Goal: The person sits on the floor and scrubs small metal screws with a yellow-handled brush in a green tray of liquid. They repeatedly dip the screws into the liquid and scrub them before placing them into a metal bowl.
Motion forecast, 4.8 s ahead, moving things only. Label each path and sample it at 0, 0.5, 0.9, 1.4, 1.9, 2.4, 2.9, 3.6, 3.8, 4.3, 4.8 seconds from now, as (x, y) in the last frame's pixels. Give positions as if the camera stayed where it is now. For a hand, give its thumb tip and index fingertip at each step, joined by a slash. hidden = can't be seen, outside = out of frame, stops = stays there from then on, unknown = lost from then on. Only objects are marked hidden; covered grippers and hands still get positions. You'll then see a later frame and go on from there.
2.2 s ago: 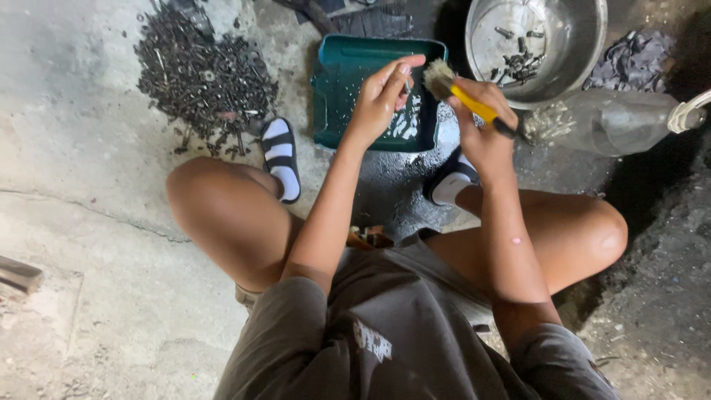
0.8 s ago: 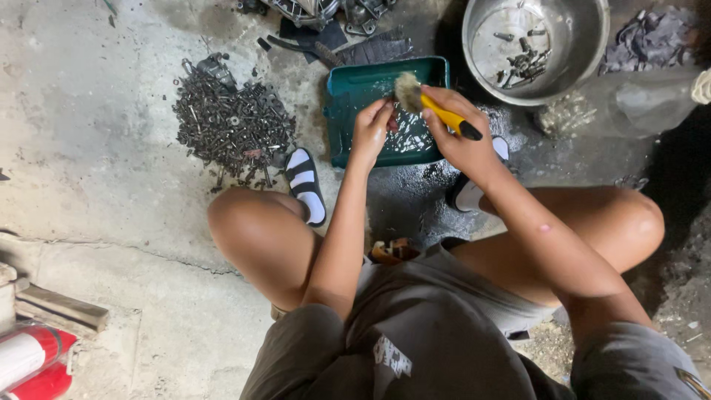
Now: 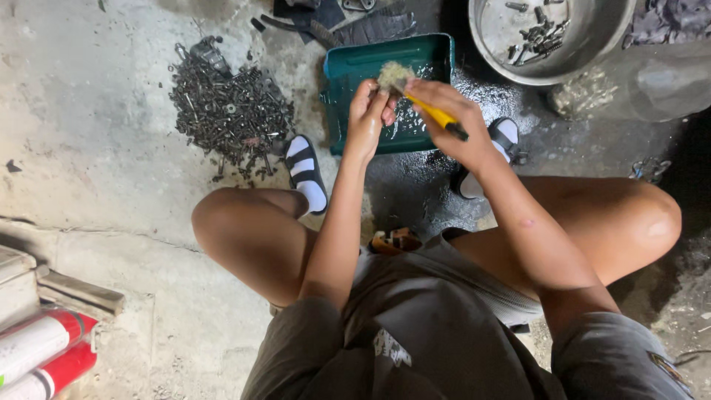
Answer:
yellow-handled brush: (425, 103) (440, 100) (434, 102) (444, 105) (436, 103) (450, 87) (431, 100) (438, 93) (432, 103) (446, 95) (439, 111)
small thin metal screw: (383, 90) (392, 90) (396, 87) (391, 85) (394, 85) (392, 79) (393, 83) (394, 76) (393, 87) stops
right hand: (419, 104)/(413, 85) (424, 103)/(422, 84) (421, 107)/(419, 88) (424, 107)/(423, 91) (423, 106)/(418, 88) (434, 90)/(433, 73) (418, 103)/(416, 86) (427, 93)/(423, 78) (424, 101)/(419, 84) (429, 97)/(425, 81) (427, 108)/(421, 93)

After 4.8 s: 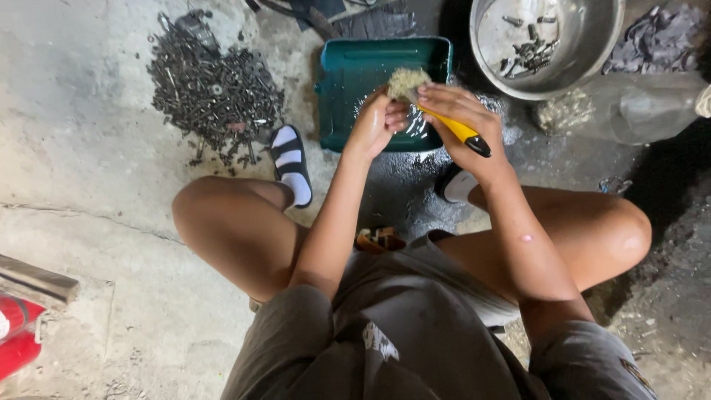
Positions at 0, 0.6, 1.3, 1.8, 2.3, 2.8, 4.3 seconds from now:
yellow-handled brush: (442, 116) (452, 106) (453, 93) (412, 124) (427, 88) (438, 100) (436, 96)
small thin metal screw: (397, 84) (394, 88) (383, 76) (376, 74) (381, 71) (393, 80) (397, 85)
left hand: (394, 90)/(395, 97) (390, 89)/(387, 102) (375, 78)/(384, 86) (366, 81)/(374, 73) (374, 75)/(383, 67) (387, 84)/(394, 75) (390, 85)/(396, 81)
right hand: (430, 112)/(426, 96) (435, 109)/(433, 92) (437, 97)/(438, 81) (399, 117)/(401, 112) (410, 92)/(412, 78) (426, 101)/(423, 82) (419, 98)/(423, 81)

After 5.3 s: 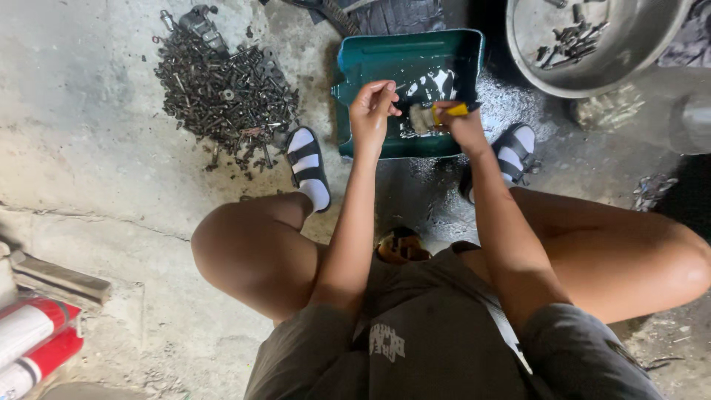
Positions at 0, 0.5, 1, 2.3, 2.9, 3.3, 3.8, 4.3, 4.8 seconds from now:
yellow-handled brush: (444, 113) (507, 106) (511, 113) (477, 85) (502, 122) (478, 131) (492, 113) (489, 128) (492, 144)
small thin metal screw: (392, 94) hidden hidden (404, 87) (426, 85) (415, 94) (421, 83) (426, 95) hidden
left hand: (391, 85)/(393, 84) (427, 92)/(435, 90) (432, 98)/(441, 92) (401, 93)/(411, 95) (424, 101)/(432, 101) (421, 97)/(426, 96) (419, 101)/(421, 94) (417, 97)/(429, 103) (412, 102)/(408, 115)
right hand: (435, 106)/(433, 98) (478, 112)/(477, 88) (481, 119)/(480, 94) (458, 88)/(462, 72) (476, 126)/(478, 104) (464, 126)/(463, 104) (469, 120)/(470, 102) (472, 123)/(476, 105) (471, 139)/(473, 120)

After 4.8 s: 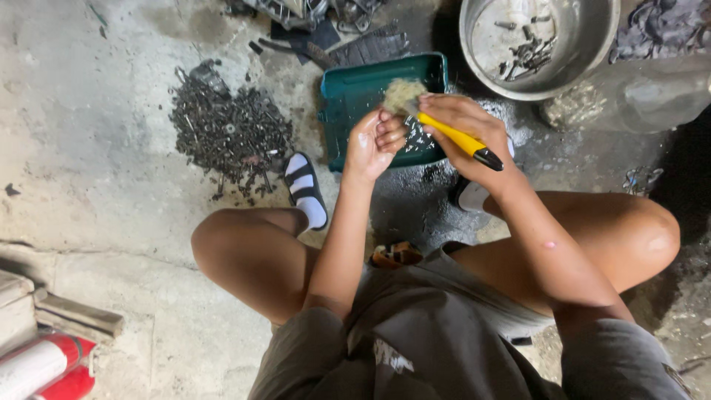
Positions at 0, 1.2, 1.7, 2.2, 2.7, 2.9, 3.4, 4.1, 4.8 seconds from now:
yellow-handled brush: (444, 128) (418, 179) (415, 194) (422, 214) (426, 202) (421, 167) (408, 127) (488, 64) (468, 41)
left hand: (382, 110)/(380, 122) (406, 74)/(406, 74) (430, 119)/(427, 118) (495, 121)/(510, 92) (427, 48)/(426, 33) (408, 83)/(404, 95) (373, 136)/(375, 141) (391, 120)/(393, 126) (384, 138)/(386, 143)
right hand: (427, 127)/(423, 107) (429, 188)/(424, 184) (428, 202)/(425, 201) (420, 220)/(417, 221) (427, 210)/(422, 211) (432, 184)/(423, 169) (401, 125)/(402, 107) (482, 48)/(489, 40) (462, 18)/(475, 13)

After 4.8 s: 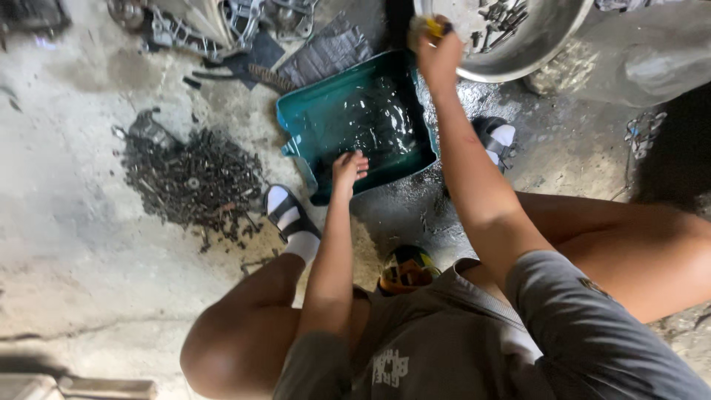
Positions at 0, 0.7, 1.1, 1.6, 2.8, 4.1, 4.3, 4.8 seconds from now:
yellow-handled brush: (431, 30) (371, 148) (388, 149) (396, 128) (400, 127) (435, 113) (441, 80) (411, 103)
thick metal bolt: hidden hidden hidden hidden (195, 145) (367, 127) (378, 103) (354, 118)
left hand: (362, 146)/(365, 149) (350, 133)/(355, 125) (366, 148)/(354, 129) (367, 148)/(364, 144) (214, 154)/(212, 151) (369, 114)/(388, 117) (365, 101)/(380, 105) (344, 97)/(361, 111)
right hand: (419, 6)/outside (360, 151)/(357, 136) (377, 150)/(376, 138) (386, 125)/(385, 113) (393, 124)/(391, 113) (410, 127)/(403, 102) (415, 94)/(410, 70) (393, 102)/(390, 76)

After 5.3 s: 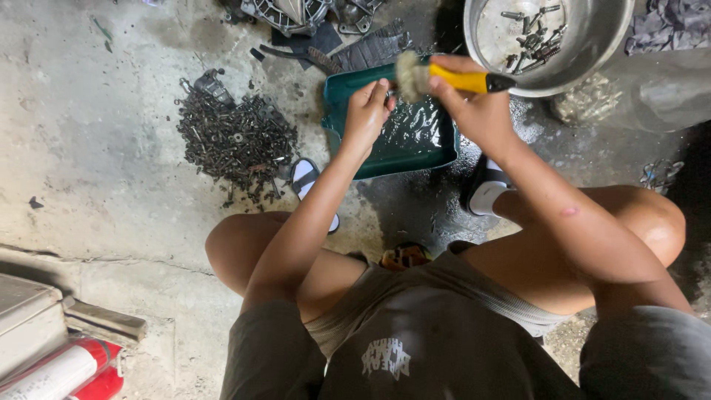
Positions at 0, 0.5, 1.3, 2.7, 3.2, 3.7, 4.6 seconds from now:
yellow-handled brush: (454, 80) (447, 92) (448, 112) (453, 95) (433, 119) (431, 109) (445, 100)
thick metal bolt: (392, 90) (398, 99) (390, 111) (399, 100) (385, 107) (375, 103) (400, 101)
left hand: (384, 80)/(396, 95) (387, 90)/(399, 95) (389, 98)/(395, 111) (385, 94)/(403, 97) (377, 104)/(394, 93) (371, 94)/(383, 97) (393, 95)/(401, 95)
right hand: (430, 85)/(432, 65) (427, 99)/(428, 79) (429, 111)/(428, 90) (436, 95)/(435, 77) (425, 112)/(424, 97) (425, 105)/(416, 97) (427, 98)/(429, 79)

